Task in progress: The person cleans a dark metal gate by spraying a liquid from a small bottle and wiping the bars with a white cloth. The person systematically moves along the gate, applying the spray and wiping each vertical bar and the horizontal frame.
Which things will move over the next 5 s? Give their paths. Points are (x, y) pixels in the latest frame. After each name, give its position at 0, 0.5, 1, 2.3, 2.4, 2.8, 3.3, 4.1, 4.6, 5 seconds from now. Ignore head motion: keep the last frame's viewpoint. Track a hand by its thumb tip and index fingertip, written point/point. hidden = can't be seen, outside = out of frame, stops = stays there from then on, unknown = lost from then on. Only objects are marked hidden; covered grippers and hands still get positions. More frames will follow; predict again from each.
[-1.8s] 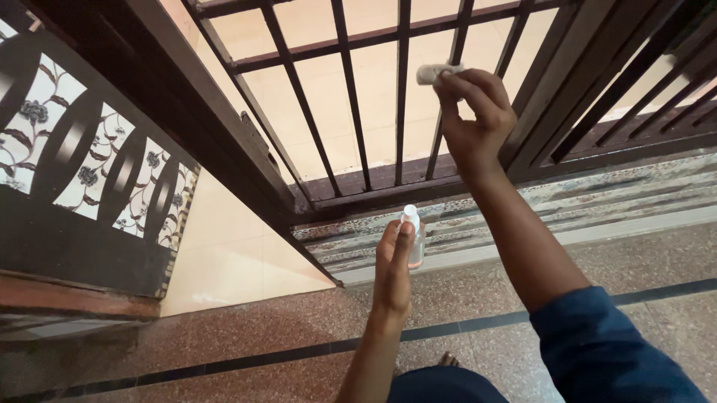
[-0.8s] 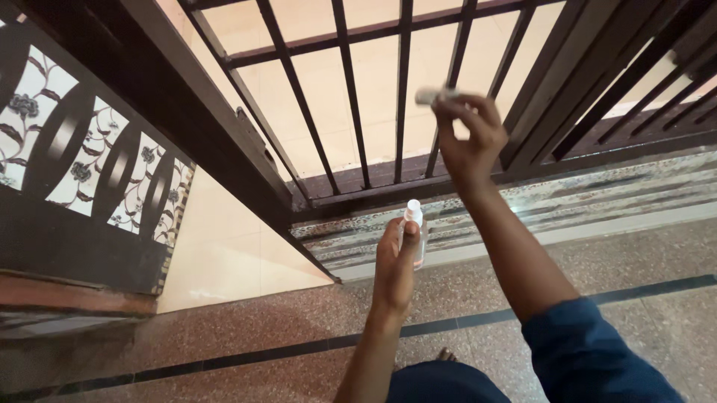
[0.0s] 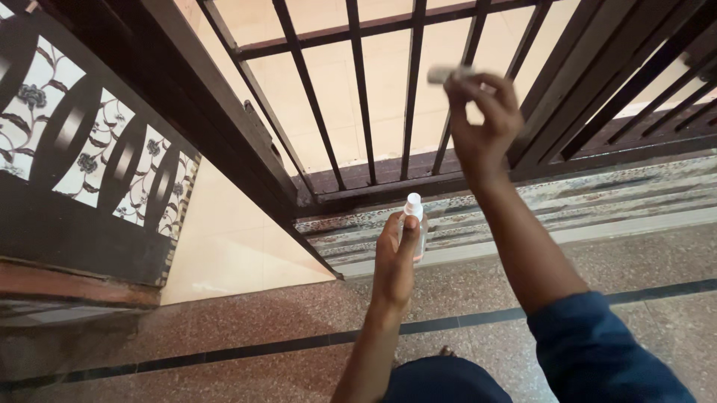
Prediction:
small white cloth: (448, 75) (425, 162) (410, 37) (396, 129) (394, 131) (397, 55) (397, 137) (394, 119) (397, 137) (401, 82)
right hand: (448, 87)/(453, 82) (428, 169)/(431, 164) (410, 57)/(420, 42) (398, 136)/(400, 132) (398, 137)/(399, 131) (397, 69)/(400, 61) (401, 145)/(400, 139) (397, 127)/(398, 120) (399, 145)/(401, 142) (403, 97)/(407, 88)

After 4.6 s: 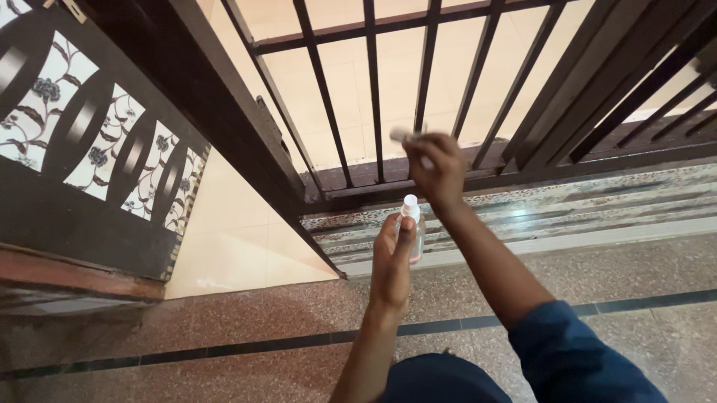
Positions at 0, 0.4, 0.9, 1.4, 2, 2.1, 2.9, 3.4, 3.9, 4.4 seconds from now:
small white cloth: (404, 135) (410, 80) (403, 142) (410, 41) (412, 83) (412, 63) (409, 63) (407, 126) (406, 121) (413, 42)
right hand: (406, 144)/(409, 140) (412, 95)/(416, 86) (405, 148)/(408, 144) (411, 59)/(415, 48) (415, 100)/(420, 90) (415, 82)/(421, 73) (410, 82)/(416, 72) (409, 134)/(412, 126) (407, 130)/(412, 125) (413, 65)/(421, 54)

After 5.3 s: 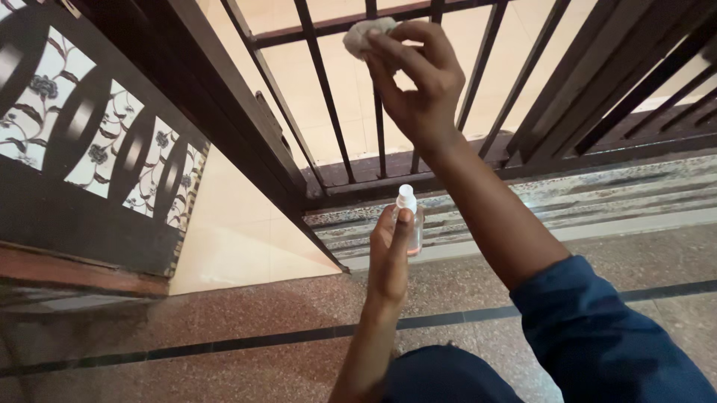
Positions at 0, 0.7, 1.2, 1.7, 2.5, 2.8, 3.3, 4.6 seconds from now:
small clear spray bottle: (409, 221) (403, 219) (398, 221) (397, 222) (396, 222) (394, 224) (391, 224) (390, 235)
small white cloth: (367, 37) (354, 48) (371, 160) (364, 91) (362, 95) (371, 165) (300, 71) (343, 177)
left hand: (404, 217)/(417, 206) (397, 217)/(410, 202) (391, 219)/(405, 205) (390, 218)/(404, 204) (389, 218)/(405, 207) (387, 219)/(401, 205) (382, 220)/(403, 209) (375, 225)/(400, 225)
right hand: (368, 52)/(371, 31) (359, 70)/(358, 56) (377, 164)/(374, 155) (367, 103)/(370, 100) (365, 106)/(368, 103) (372, 168)/(372, 161) (305, 86)/(310, 73) (349, 185)/(349, 179)

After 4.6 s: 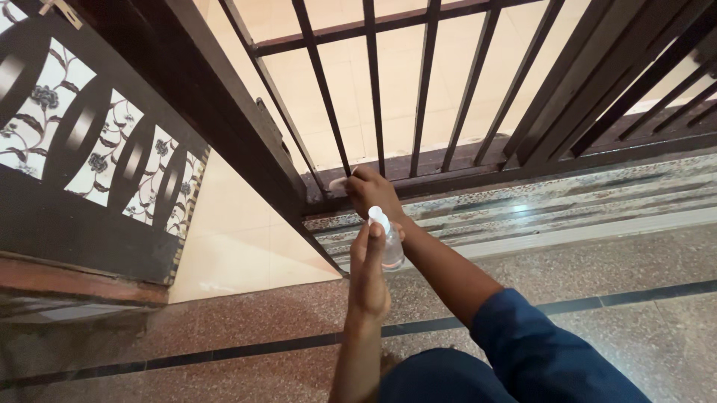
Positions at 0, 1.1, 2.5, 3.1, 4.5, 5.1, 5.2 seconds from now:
small clear spray bottle: (388, 240) (393, 206) (374, 170) (380, 211) (374, 214) stops
small white cloth: (339, 182) (453, 96) (454, 84) (390, 75) (373, 160) (367, 138) (371, 159)
left hand: (372, 231)/(398, 229) (369, 189)/(404, 196) (355, 135)/(377, 154) (357, 192)/(380, 196) (351, 194)/(380, 199) stops
right hand: (346, 190)/(346, 184) (455, 102)/(463, 99) (457, 92)/(464, 93) (392, 94)/(404, 84) (377, 161)/(386, 162) (374, 142)/(378, 135) (375, 162)/(378, 155)

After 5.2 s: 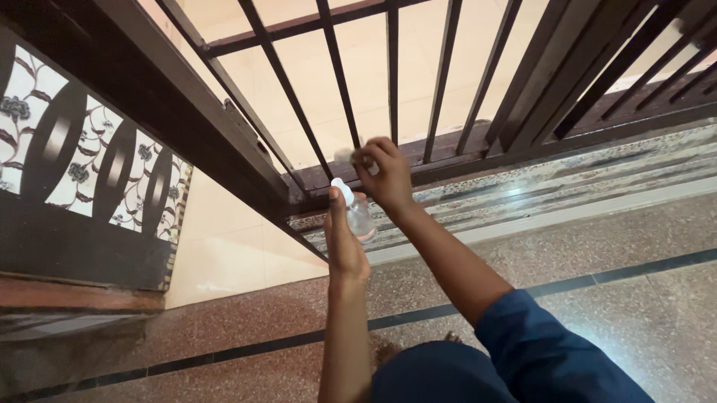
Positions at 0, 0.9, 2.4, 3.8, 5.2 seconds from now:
small clear spray bottle: (354, 213) (363, 210) (362, 214) (363, 212) (410, 194)
small white cloth: (348, 157) (384, 139) (383, 144) (388, 155) (407, 140)
left hand: (329, 195)/(359, 197) (338, 195)/(369, 196) (340, 197)/(370, 198) (344, 197)/(373, 196) (398, 187)/(411, 163)
right hand: (354, 159)/(356, 152) (387, 139)/(393, 133) (388, 144)/(394, 142) (394, 153)/(398, 149) (421, 159)/(420, 138)

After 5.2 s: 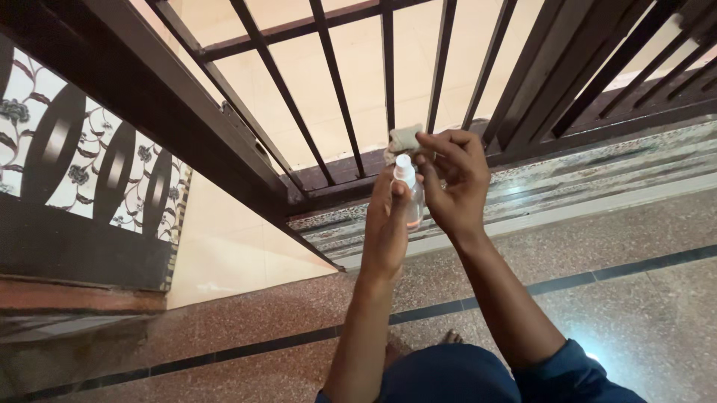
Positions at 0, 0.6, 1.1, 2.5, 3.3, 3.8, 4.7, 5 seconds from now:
small clear spray bottle: (409, 193) (399, 180) (423, 181) (430, 203) (441, 137) (440, 147) (432, 156) (435, 157)
small white cloth: (406, 139) (393, 147) (357, 151) (275, 95) (291, 97) (310, 149) (313, 153) (289, 103)
left hand: (397, 186)/(410, 161) (383, 184)/(398, 153) (357, 168)/(368, 162) (285, 88)/(251, 68) (301, 109)/(264, 89) (320, 144)/(300, 132) (321, 149)/(298, 134) (301, 104)/(269, 88)
right hand: (420, 158)/(419, 136) (393, 193)/(399, 162) (426, 183)/(417, 158) (428, 198)/(415, 182) (480, 102)/(425, 130) (475, 119)/(423, 136) (468, 125)/(417, 151) (473, 120)/(418, 156)

